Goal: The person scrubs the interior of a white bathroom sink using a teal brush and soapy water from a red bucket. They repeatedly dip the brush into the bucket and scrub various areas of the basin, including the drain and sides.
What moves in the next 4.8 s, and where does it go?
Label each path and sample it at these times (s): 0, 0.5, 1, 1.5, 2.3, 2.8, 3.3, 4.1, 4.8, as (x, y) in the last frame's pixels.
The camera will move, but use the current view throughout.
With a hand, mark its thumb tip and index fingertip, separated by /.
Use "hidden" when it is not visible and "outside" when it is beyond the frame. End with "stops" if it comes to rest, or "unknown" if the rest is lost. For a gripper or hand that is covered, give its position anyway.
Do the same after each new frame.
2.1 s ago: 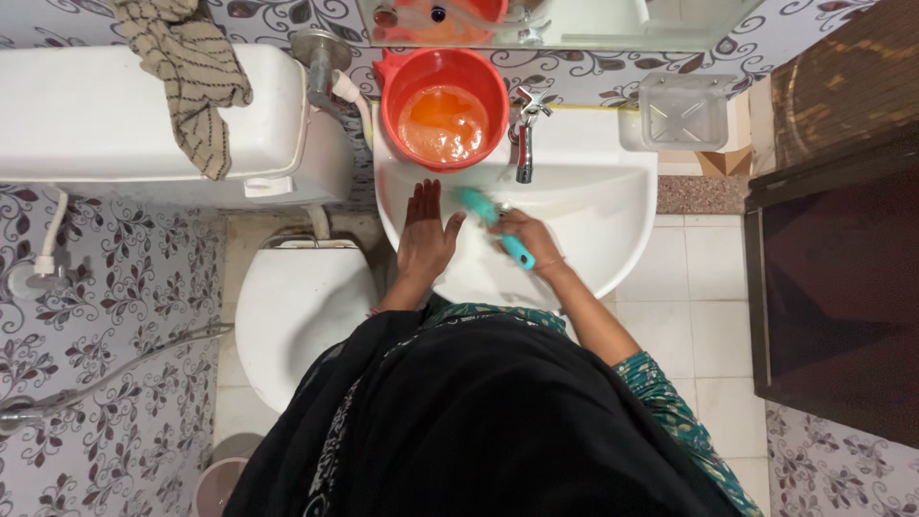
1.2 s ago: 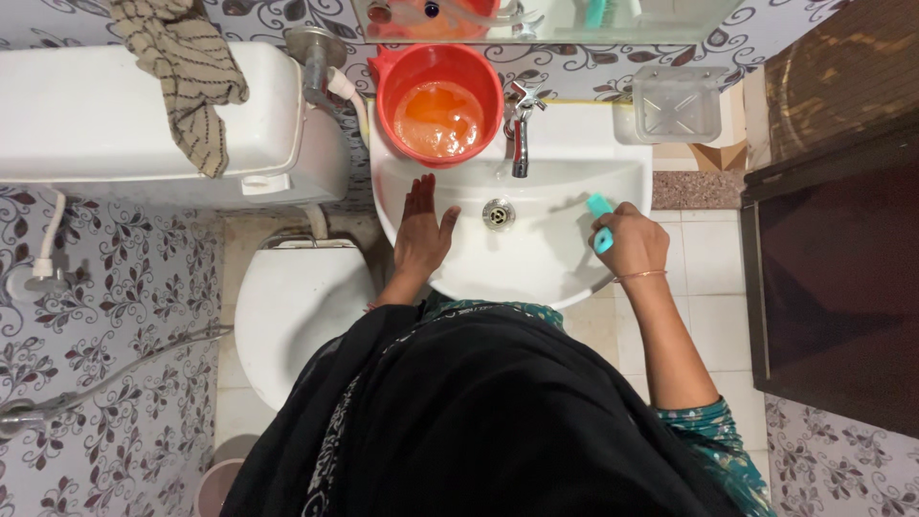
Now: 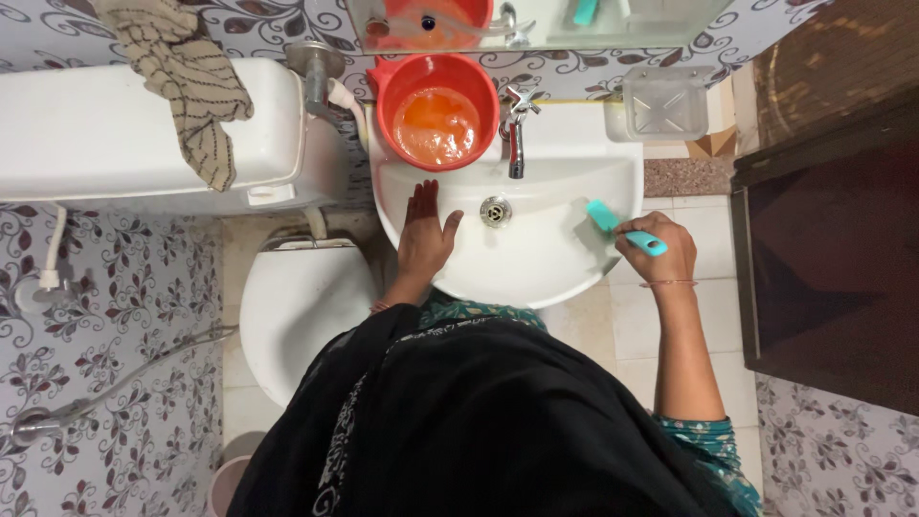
teal scrub brush: (625, 230) (530, 239) (447, 215) (559, 208) (483, 253) (523, 225) (527, 220) (551, 203) (488, 227)
right hand: (617, 245)/(616, 233) (530, 253)/(522, 238) (451, 230)/(447, 219) (553, 220)/(547, 216) (479, 264)/(475, 258) (527, 236)/(521, 229) (528, 231)/(526, 226) (550, 217)/(547, 208) (485, 239)/(481, 231)

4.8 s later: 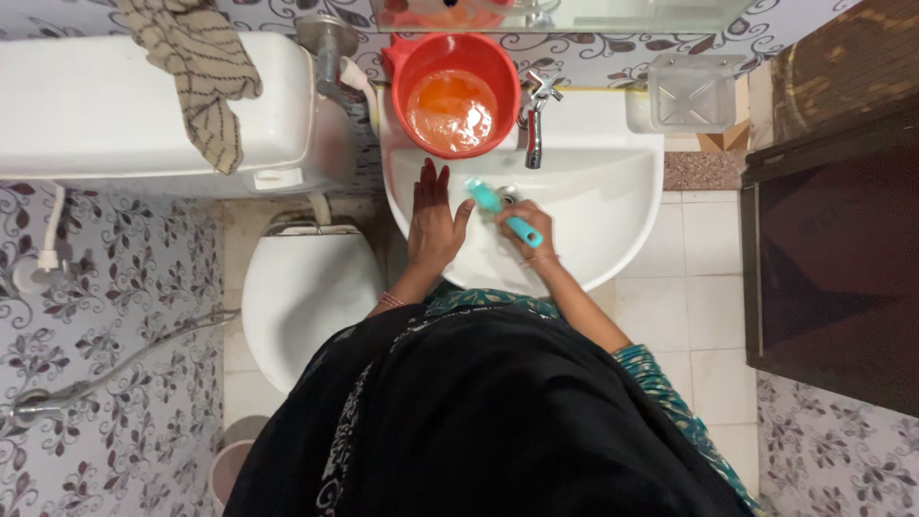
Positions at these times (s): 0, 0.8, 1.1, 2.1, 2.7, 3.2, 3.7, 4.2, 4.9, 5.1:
teal scrub brush: (504, 214) (497, 238) (603, 209) (571, 223) (619, 165) (582, 159) (645, 146) (589, 161) (535, 248) (554, 224)
small red plastic bucket: (455, 95) (455, 95) (455, 95) (455, 95) (455, 95) (455, 95) (455, 95) (455, 95) (452, 98) (441, 116)
left hand: (473, 202)/(442, 166) (470, 201)/(440, 166) (471, 200)/(440, 167) (473, 202)/(443, 167) (471, 200)/(442, 166) (471, 200)/(442, 167) (471, 201)/(442, 169) (472, 200)/(443, 167) (422, 128)/(431, 136) (407, 156)/(416, 164)
right hand: (500, 226)/(497, 218) (487, 249)/(487, 242) (598, 229)/(592, 222) (562, 228)/(560, 222) (604, 168)/(609, 163) (585, 168)/(585, 159) (641, 159)/(635, 142) (596, 165)/(583, 164) (526, 263)/(531, 255) (536, 223)/(543, 227)

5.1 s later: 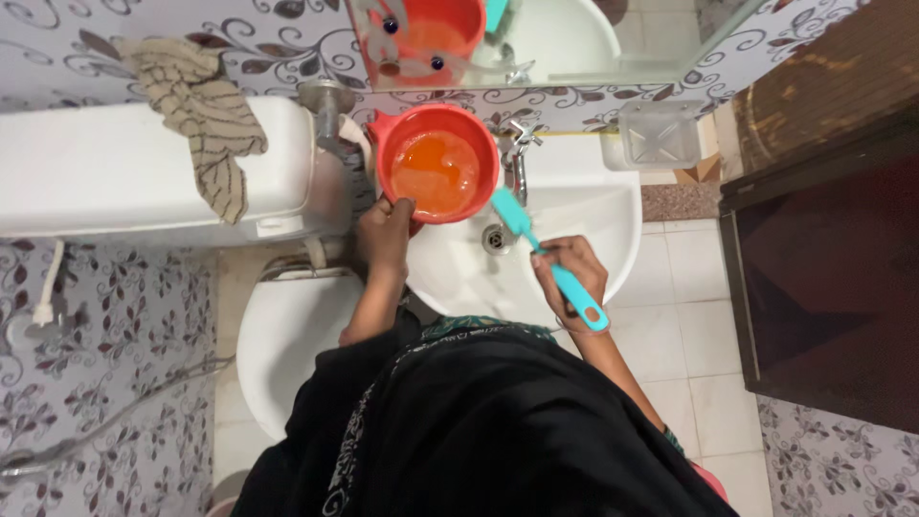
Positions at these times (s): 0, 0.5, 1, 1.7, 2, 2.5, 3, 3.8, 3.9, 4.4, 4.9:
teal scrub brush: (547, 258) (436, 206) (452, 208) (577, 257) (474, 248) (566, 240) (557, 253) (516, 263) (516, 252) (513, 256) (508, 270)
small red plastic bucket: (438, 162) (362, 238) (355, 233) (443, 156) (455, 146) (441, 148) (451, 148) stops
left hand: (408, 199)/(416, 206) (337, 281)/(345, 281) (331, 283)/(342, 283) (418, 195)/(425, 198) (430, 180)/(440, 180) (432, 196)/(408, 189) (418, 214)/(406, 203) (469, 248)/(450, 228) stops
right hand: (530, 258)/(537, 261) (436, 220)/(442, 215) (447, 203)/(445, 211) (564, 264)/(569, 261) (464, 258)/(464, 255) (567, 252)/(559, 245) (543, 256)/(552, 253) (506, 257)/(518, 260) (508, 250)/(520, 255) (505, 257)/(517, 261) (499, 268)/(502, 269)

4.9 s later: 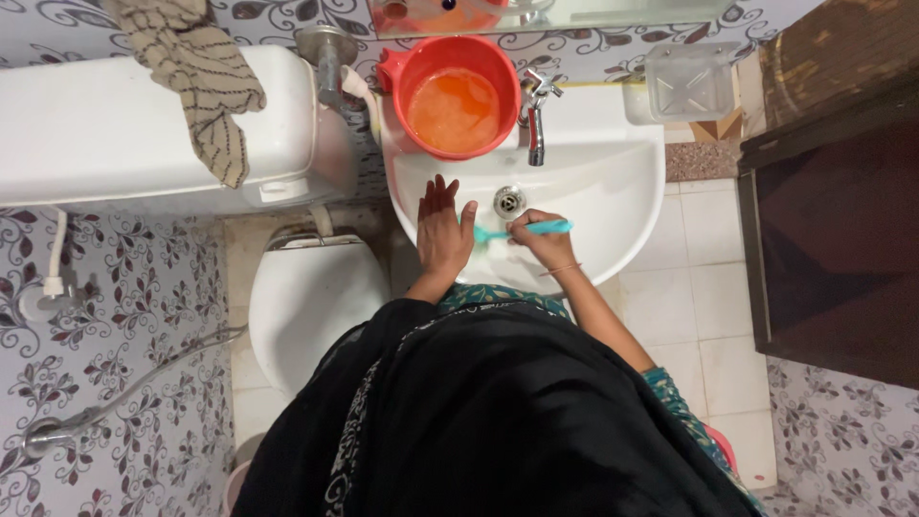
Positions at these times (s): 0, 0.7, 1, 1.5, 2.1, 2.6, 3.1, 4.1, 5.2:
teal scrub brush: (520, 230) (535, 214) (527, 221) (511, 231) (574, 220) (630, 215) (646, 221) (621, 194) (502, 199)
left hand: (474, 203)/(453, 181) (472, 203)/(452, 178) (467, 205)/(449, 177) (404, 194)/(407, 170) (451, 202)/(416, 167) (464, 198)/(432, 165) stops
right hand: (511, 228)/(514, 229) (521, 226)/(524, 222) (520, 233)/(517, 227) (519, 236)/(517, 231) (562, 234)/(564, 227) (625, 230)/(626, 224) (643, 228)/(645, 226) (622, 215)/(620, 204) (502, 212)/(502, 202)

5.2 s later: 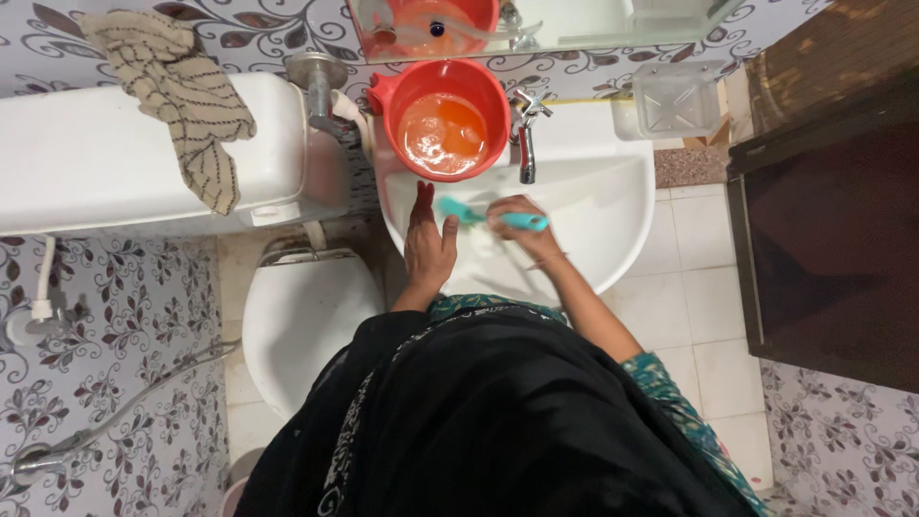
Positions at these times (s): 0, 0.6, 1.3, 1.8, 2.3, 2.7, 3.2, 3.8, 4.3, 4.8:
teal scrub brush: (492, 217) (525, 210) (552, 237) (576, 262) (586, 270) (562, 271) (586, 210) (559, 229) (543, 230) (493, 235)
left hand: (455, 216)/(426, 184) (457, 216)/(429, 184) (458, 215)/(432, 184) (458, 216)/(431, 186) (456, 216)/(429, 186) (424, 210)/(416, 185) (455, 223)/(429, 194) (463, 224)/(433, 193) stops
right hand: (493, 230)/(493, 219) (532, 211)/(531, 204) (561, 236)/(557, 231) (582, 259)/(579, 257) (597, 263)/(596, 264) (562, 263)/(568, 269) (582, 217)/(587, 211) (561, 233)/(567, 227) (547, 233)/(548, 230) (494, 248)/(497, 241)

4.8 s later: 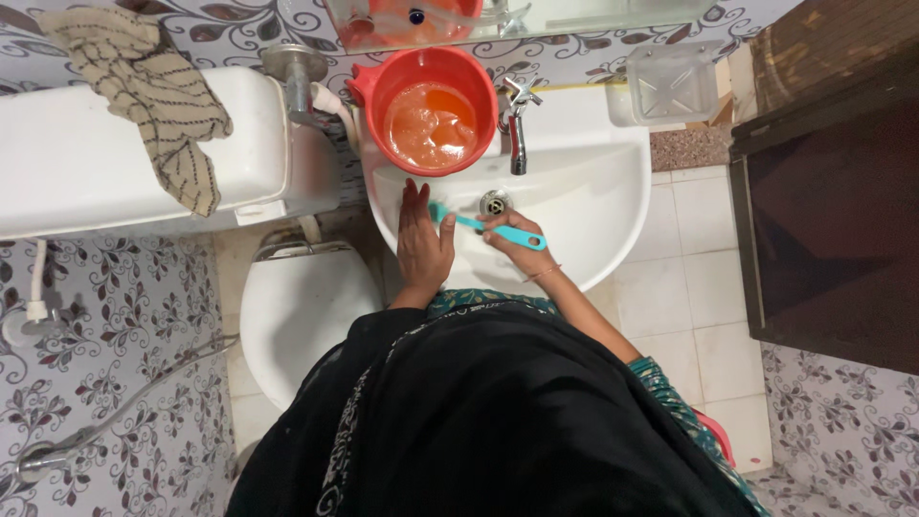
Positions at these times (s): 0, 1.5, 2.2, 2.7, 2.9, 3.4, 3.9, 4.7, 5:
teal scrub brush: (485, 227) (605, 204) (535, 269) (557, 263) (582, 259) (573, 250) (480, 218) (493, 221) (594, 215)
right hand: (487, 241)/(489, 233) (603, 222)/(603, 217) (539, 268)/(543, 269) (559, 258)/(563, 259) (582, 252)/(586, 256) (581, 245)/(582, 244) (487, 223)/(488, 217) (505, 218)/(506, 213) (596, 214)/(594, 211)

